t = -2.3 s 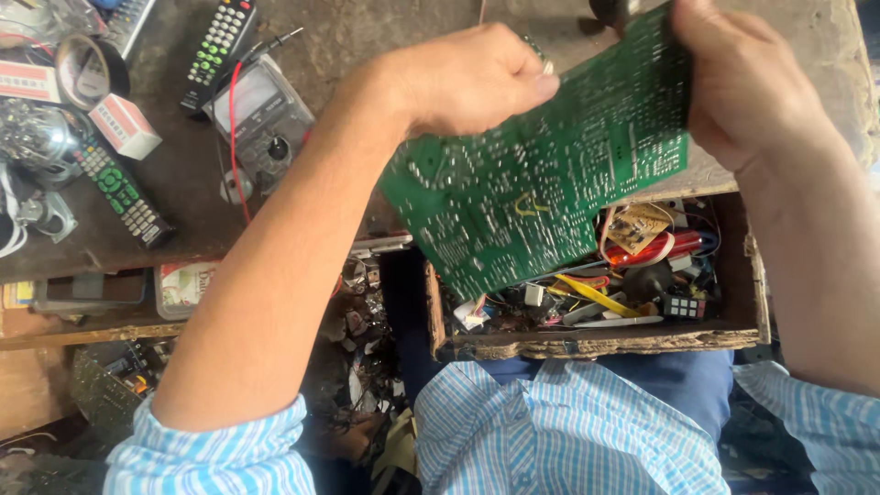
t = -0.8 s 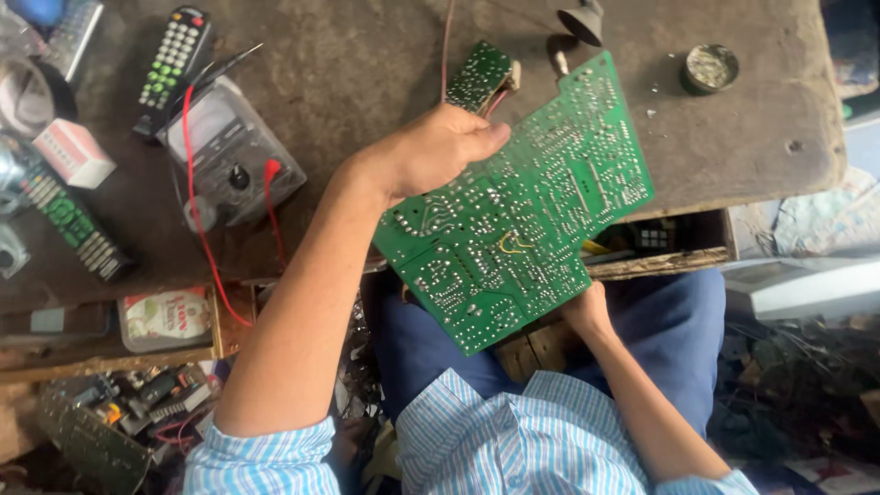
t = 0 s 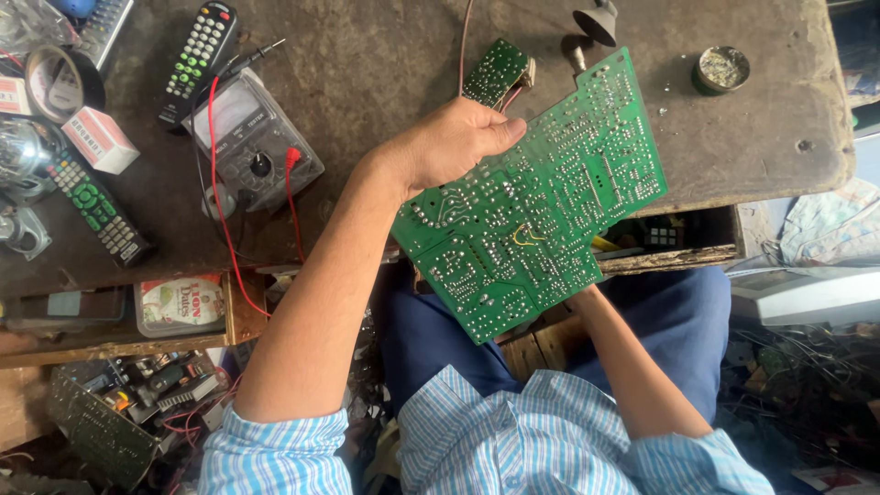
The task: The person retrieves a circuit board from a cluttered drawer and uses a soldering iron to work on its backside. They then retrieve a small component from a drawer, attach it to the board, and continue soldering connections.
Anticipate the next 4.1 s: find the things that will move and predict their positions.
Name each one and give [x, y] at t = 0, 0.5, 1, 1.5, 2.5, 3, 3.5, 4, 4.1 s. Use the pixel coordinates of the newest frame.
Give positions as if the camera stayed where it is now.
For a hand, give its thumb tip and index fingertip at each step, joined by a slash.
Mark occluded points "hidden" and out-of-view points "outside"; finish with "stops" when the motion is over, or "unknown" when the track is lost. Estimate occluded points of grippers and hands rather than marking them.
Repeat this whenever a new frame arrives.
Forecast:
yellow soldering iron: hidden [746, 325] outside [836, 120] outside outside [840, 169] [834, 152] [833, 140]
left hand: [543, 119]/[538, 157] [524, 127]/[513, 159] [525, 127]/[504, 166] [510, 132]/[504, 168] stops
right hand: [527, 210]/[513, 211] [745, 333]/[751, 312] outside [862, 128]/[867, 121] outside outside outside/[878, 172] outside/[866, 155] [876, 142]/[865, 141]

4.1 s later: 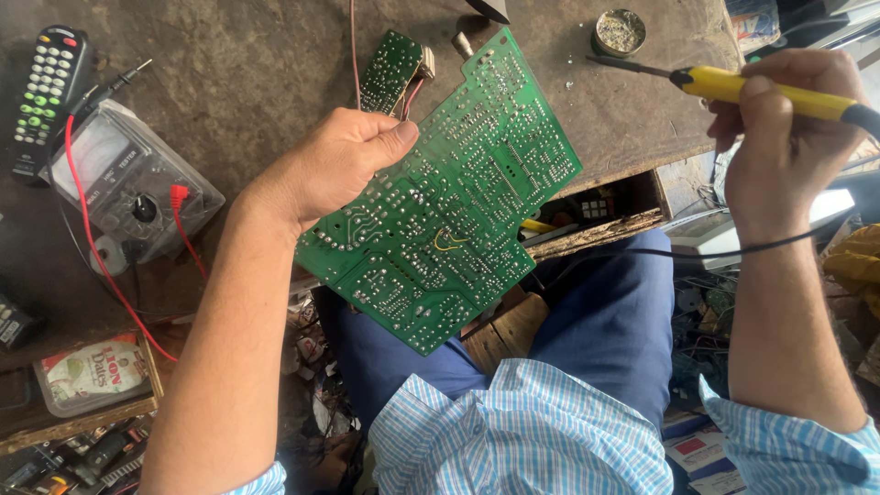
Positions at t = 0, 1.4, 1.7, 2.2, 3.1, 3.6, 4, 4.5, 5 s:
yellow soldering iron: [729, 88] [733, 98] [732, 96] [755, 81] [705, 203] [612, 216] [603, 197] [596, 179] [609, 174]
left hand: [412, 130]/[422, 165] [412, 132]/[417, 166] [411, 133]/[416, 167] [412, 132]/[417, 167] [423, 123]/[432, 154] stops
right hand: [766, 85]/[757, 85] [781, 100]/[770, 96] [776, 96]/[764, 96] [807, 73]/[785, 70] [756, 226]/[726, 220] [664, 221]/[649, 220] [652, 192]/[635, 196] [644, 160]/[627, 170] [660, 166]/[644, 172]

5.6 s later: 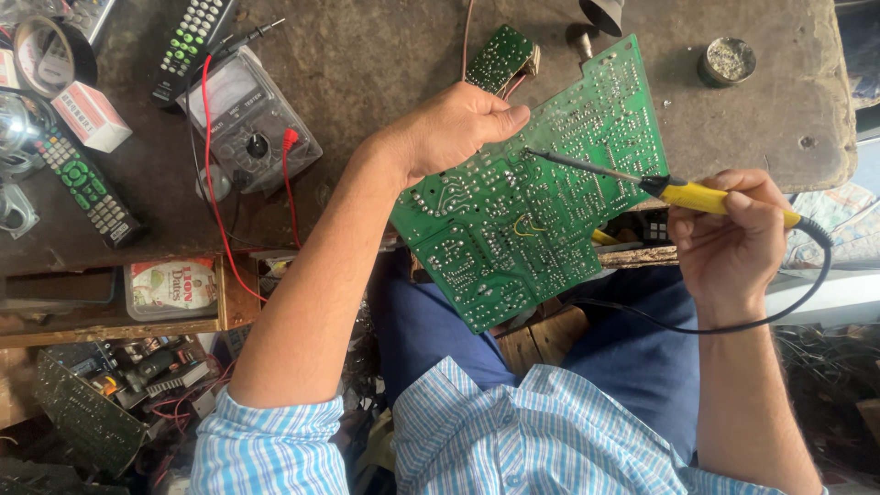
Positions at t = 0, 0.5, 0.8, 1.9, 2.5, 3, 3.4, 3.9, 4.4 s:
yellow soldering iron: [683, 194] [689, 184] [698, 187] [785, 188] [791, 168] [782, 159] [825, 159] [850, 127] [726, 219]
left hand: [531, 113]/[514, 151] [530, 113]/[524, 142] [530, 111]/[522, 145] [524, 113]/[519, 147] [508, 120]/[507, 152] [511, 119]/[505, 154] [509, 118]/[502, 151] [508, 119]/[497, 155] [527, 110]/[514, 148]
right hand: [740, 187]/[720, 189] [751, 186]/[731, 189] [760, 187]/[739, 190] [839, 199]/[816, 192] [830, 178]/[815, 165] [821, 166]/[802, 156] [865, 166]/[839, 161] outside [797, 231]/[774, 230]

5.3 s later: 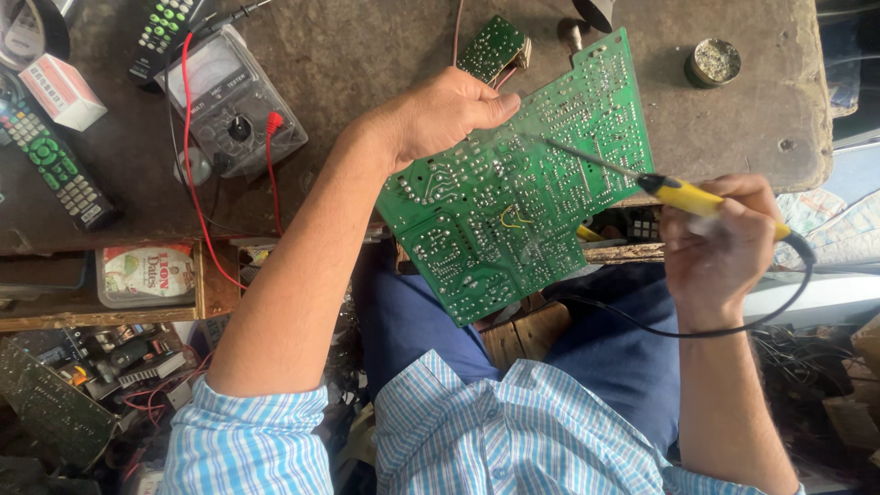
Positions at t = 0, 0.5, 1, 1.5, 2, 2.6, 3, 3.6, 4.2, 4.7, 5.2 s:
yellow soldering iron: [681, 195] [668, 199] [664, 201] [660, 217] [651, 218] [658, 226] [658, 218] hidden hidden [727, 205] [679, 204]
left hand: [518, 104]/[495, 142] [516, 104]/[485, 142] [514, 105]/[498, 143] [510, 107]/[513, 125] [511, 107]/[511, 119] [510, 107]/[512, 123] [511, 106]/[510, 114] [506, 111]/[497, 144] [509, 110]/[505, 140] [519, 103]/[495, 142] [522, 102]/[494, 142]
right hand: [730, 201]/[717, 199] [725, 205]/[708, 207] [719, 210]/[703, 213] [714, 233]/[698, 234] [707, 230]/[688, 231] [712, 244]/[703, 247] [716, 228]/[698, 229] [820, 390]/[801, 372] [807, 363]/[804, 342] [770, 246]/[764, 221] [729, 221]/[710, 211]

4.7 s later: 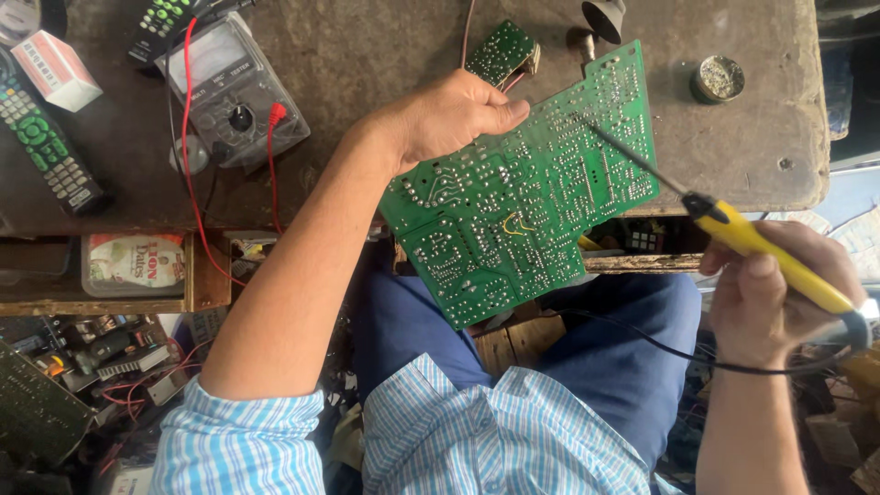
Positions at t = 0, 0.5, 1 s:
yellow soldering iron: [725, 224] [677, 220] [666, 210]
right hand: [766, 266]/[761, 241] [726, 240]/[707, 228] [720, 227]/[702, 220]

